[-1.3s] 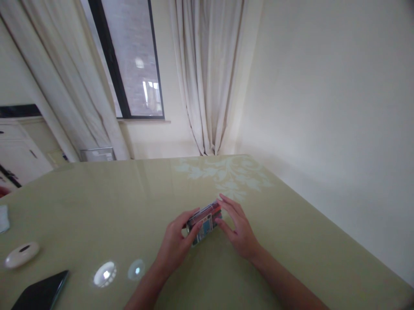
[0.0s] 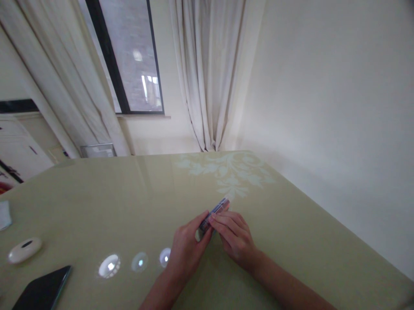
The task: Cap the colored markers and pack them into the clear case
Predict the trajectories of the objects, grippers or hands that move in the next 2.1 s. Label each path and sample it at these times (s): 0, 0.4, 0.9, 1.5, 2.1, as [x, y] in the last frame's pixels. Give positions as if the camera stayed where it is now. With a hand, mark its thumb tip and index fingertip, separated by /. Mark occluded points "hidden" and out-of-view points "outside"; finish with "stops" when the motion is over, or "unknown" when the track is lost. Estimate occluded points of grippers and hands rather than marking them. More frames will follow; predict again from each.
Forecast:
clear case of colored markers: [212, 219] [212, 218] [211, 219] [212, 220] [219, 200]
left hand: [210, 227]/[210, 212] [209, 224]/[207, 210] [210, 223]/[209, 211] [207, 220]/[206, 208] [195, 221]/[197, 203]
right hand: [219, 229]/[209, 220] [222, 220]/[215, 208] [225, 211]/[219, 199] [223, 211]/[220, 197] [229, 206]/[223, 201]

